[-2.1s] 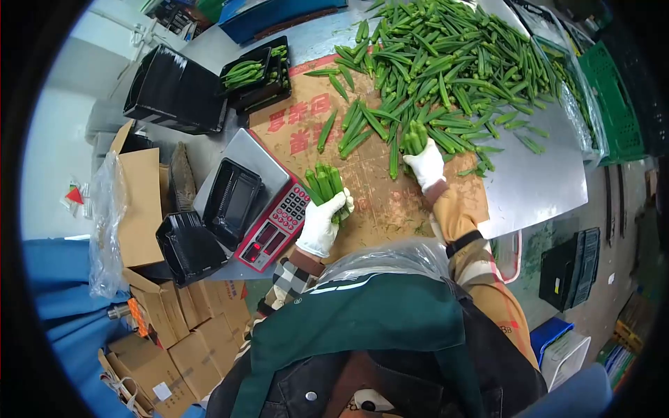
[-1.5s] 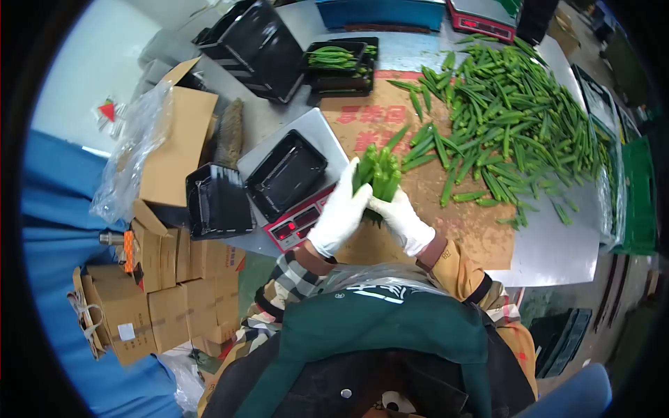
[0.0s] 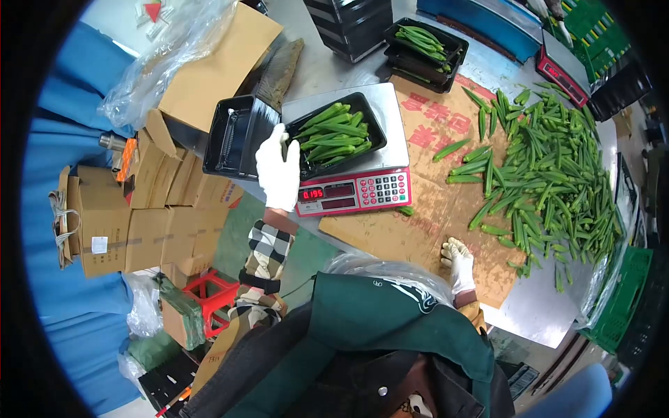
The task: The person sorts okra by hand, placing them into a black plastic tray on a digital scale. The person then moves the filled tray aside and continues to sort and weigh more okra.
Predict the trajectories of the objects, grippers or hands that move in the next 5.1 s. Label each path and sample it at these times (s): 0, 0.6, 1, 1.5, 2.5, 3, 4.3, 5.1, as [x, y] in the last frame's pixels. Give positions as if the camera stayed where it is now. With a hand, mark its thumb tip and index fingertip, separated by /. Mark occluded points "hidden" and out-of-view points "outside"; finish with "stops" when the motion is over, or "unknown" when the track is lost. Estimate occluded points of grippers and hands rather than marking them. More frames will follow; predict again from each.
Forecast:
black plastic tray: [334, 136] [334, 136] [334, 136] [334, 136] [392, 142] [429, 111] [429, 76] [429, 76]
black plastic tray: [240, 137] [240, 137] [240, 137] [240, 137] [240, 137] [240, 137] [345, 117] [358, 128]
bunch of okra: [332, 136] [332, 136] [332, 136] [332, 136] [392, 142] [430, 108] [431, 77] [431, 77]
okra pod: hidden hidden hidden [334, 105] [340, 131] [307, 71] [339, 149] [377, 129]
left hand: [294, 143]/[282, 128] [333, 121]/[330, 107] [336, 120]/[334, 101] [340, 114]/[333, 104] [349, 136]/[343, 127] [321, 69]/[317, 63] [341, 149]/[345, 142] [371, 130]/[350, 99]
right hand: [451, 243]/[449, 238] [452, 243]/[449, 239] [454, 241]/[450, 239] [455, 241]/[451, 239] [433, 162]/[431, 152] [454, 129]/[448, 132] [490, 178]/[485, 175] [485, 269]/[485, 263]

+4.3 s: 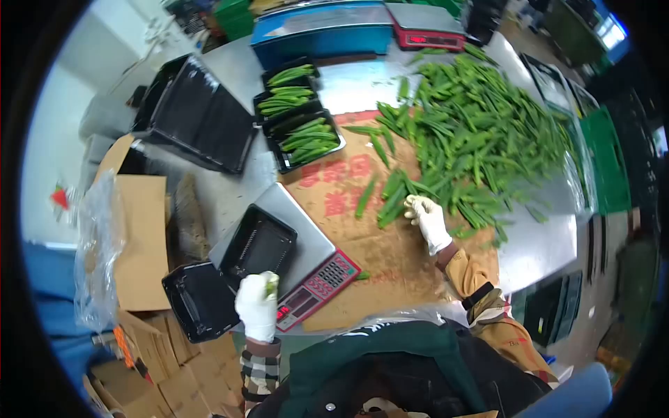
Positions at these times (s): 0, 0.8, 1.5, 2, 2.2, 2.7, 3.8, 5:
black plastic tray: [258, 248] [274, 245] stops
okra pod: [271, 285] [288, 238] stops
left hand: [273, 281]/[271, 276] [285, 242]/[253, 226] [388, 244]/[382, 221] [412, 266]/[403, 247] [425, 265]/[418, 245] [420, 278]/[412, 261] [432, 221]/[424, 204] [412, 258]/[405, 248]
right hand: [414, 200]/[408, 198] [462, 269]/[459, 264] [520, 266]/[521, 261] [487, 227]/[492, 211] [486, 229]/[491, 215] [521, 248]/[520, 239] [513, 214]/[512, 203] [499, 281]/[501, 271]

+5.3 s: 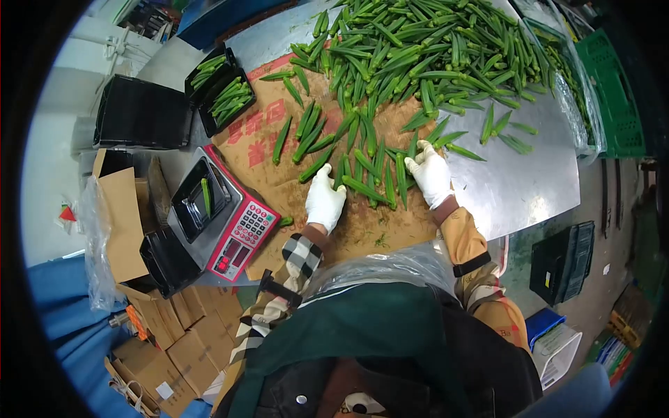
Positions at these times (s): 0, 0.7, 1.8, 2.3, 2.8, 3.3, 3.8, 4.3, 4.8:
bunch of okra: hidden [405, 157] [388, 178] [384, 158] [353, 195] [325, 195] [204, 187] [186, 209] [186, 209]
bunch of okra: hidden [325, 179] [362, 173] [341, 185] [338, 201] hidden hidden hidden hidden
left hand: [340, 185]/[328, 169] [331, 184]/[325, 179] [363, 185]/[350, 167] [352, 187]/[352, 173] [331, 191]/[347, 179] [322, 203]/[307, 184] [203, 200]/[201, 189] [177, 266]/[180, 260] [175, 242]/[175, 235]
right hand: [406, 161]/[419, 145] [404, 175]/[415, 165] [388, 190]/[397, 173] [377, 172]/[391, 152] [357, 199]/[353, 186] [330, 200]/[329, 188] [204, 195]/[202, 174] [280, 165]/[278, 156] [388, 188]/[386, 191]

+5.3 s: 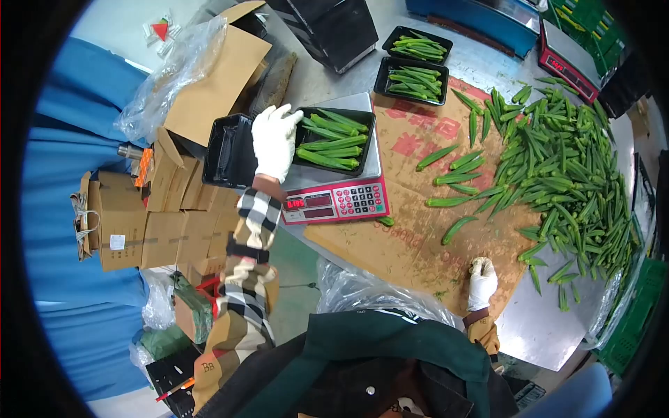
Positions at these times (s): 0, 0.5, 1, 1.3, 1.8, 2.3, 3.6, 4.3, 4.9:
black plastic tray: [329, 141] [329, 141] [329, 141] [325, 135] [409, 76] stops
black plastic tray: [230, 152] [230, 152] [230, 152] [230, 152] [230, 152] [245, 149] [306, 145] stops
bunch of okra: [331, 140] [331, 140] [331, 140] [327, 137] [410, 78] [414, 73] stops
okra pod: [305, 119] [257, 104] [470, 269] [472, 269] [479, 259] [469, 255] hidden hidden hidden
bunch of okra: hidden hidden hidden hidden hidden hidden [533, 280] [536, 269] [522, 234]
left hand: [290, 126]/[298, 112] [252, 133]/[248, 126] [311, 161]/[303, 143] [292, 147]/[293, 146] [374, 75]/[375, 74] [231, 133]/[220, 135] [455, 214]/[457, 200] [461, 198]/[467, 190] [471, 182]/[473, 166]
right hand: [478, 261]/[474, 264] [472, 254]/[472, 248] [462, 253]/[454, 251] [463, 254]/[457, 251] [467, 248]/[464, 242] [466, 251]/[474, 238] [532, 286]/[541, 281] [534, 274]/[544, 265] [532, 235]/[533, 231]

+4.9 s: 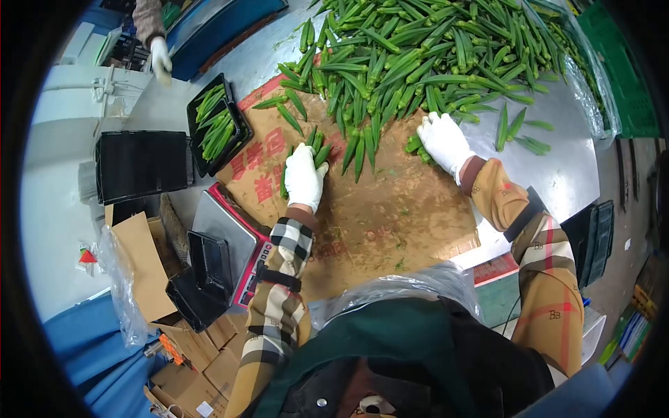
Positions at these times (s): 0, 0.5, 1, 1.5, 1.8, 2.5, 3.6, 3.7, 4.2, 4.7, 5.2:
bunch of okra: [419, 146] [412, 120] [358, 141] [385, 215] hidden hidden hidden hidden hidden hidden hidden
bunch of okra: [314, 152] [282, 164] [289, 180] [351, 230] [341, 232] [169, 297] [191, 277] stops
okra pod: hidden hidden hidden hidden hidden hidden hidden [348, 254] [383, 231] [374, 243] [378, 248]
left hand: [325, 164]/[311, 152] [290, 173]/[281, 171] [300, 176]/[293, 172] [312, 220]/[356, 208] [335, 243]/[352, 217] [157, 300]/[161, 262] [334, 259]/[329, 253] [352, 260]/[348, 249] [209, 273]/[206, 272] [202, 272]/[196, 275] [221, 282]/[233, 277]
right hand: [429, 137]/[427, 132] [408, 133]/[414, 105] [373, 152]/[377, 140] [377, 219]/[366, 210] [338, 244]/[364, 208] [385, 221]/[374, 217] [370, 244]/[364, 227] [355, 264]/[340, 238] [372, 236]/[364, 229] [360, 250]/[354, 240] [362, 240]/[357, 241]

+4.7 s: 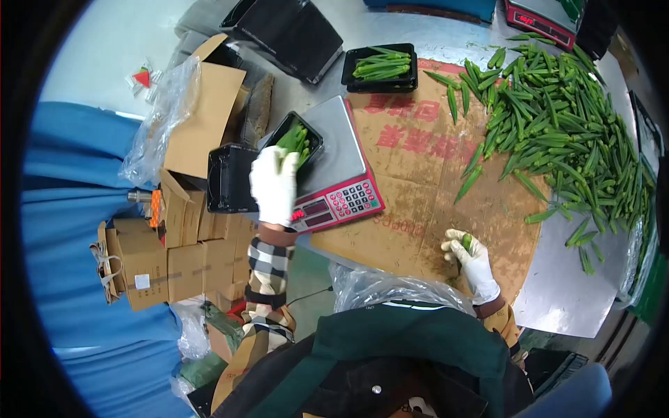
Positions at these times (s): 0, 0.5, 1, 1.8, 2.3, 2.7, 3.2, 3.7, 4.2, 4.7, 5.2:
black plastic tray: [294, 146] [294, 146] [363, 121] [384, 61] [388, 45] stops
black plastic tray: [232, 179] [232, 179] [232, 179] [232, 179] [239, 175] [221, 175] [314, 167] stops
bunch of okra: [294, 143] [294, 143] [367, 121] [388, 59] [391, 45] stops
okra pod: [465, 246] [462, 252] [455, 246] [487, 225] [482, 242] [471, 257] [546, 248] hidden hidden hidden hidden
heap of okra: hidden hidden hidden hidden hidden hidden [523, 133] [535, 144] [521, 143] [482, 181] [470, 185]
left hand: [297, 158]/[287, 157] [305, 182]/[320, 186] [342, 156]/[348, 157] [359, 69]/[369, 73] [224, 167]/[215, 171] [208, 181]/[215, 181] [316, 192]/[306, 173] [518, 116]/[510, 104] [535, 124]/[525, 107] [460, 158]/[452, 141] [461, 224]/[466, 191]
right hand: [453, 243]/[449, 233] [456, 237]/[449, 236] [450, 235]/[443, 233] [483, 213]/[478, 210] [474, 227]/[469, 228] [465, 244]/[461, 243] [553, 235]/[552, 232] [579, 192]/[573, 189] [557, 129]/[541, 136] [528, 189]/[525, 178] [485, 195]/[497, 171]

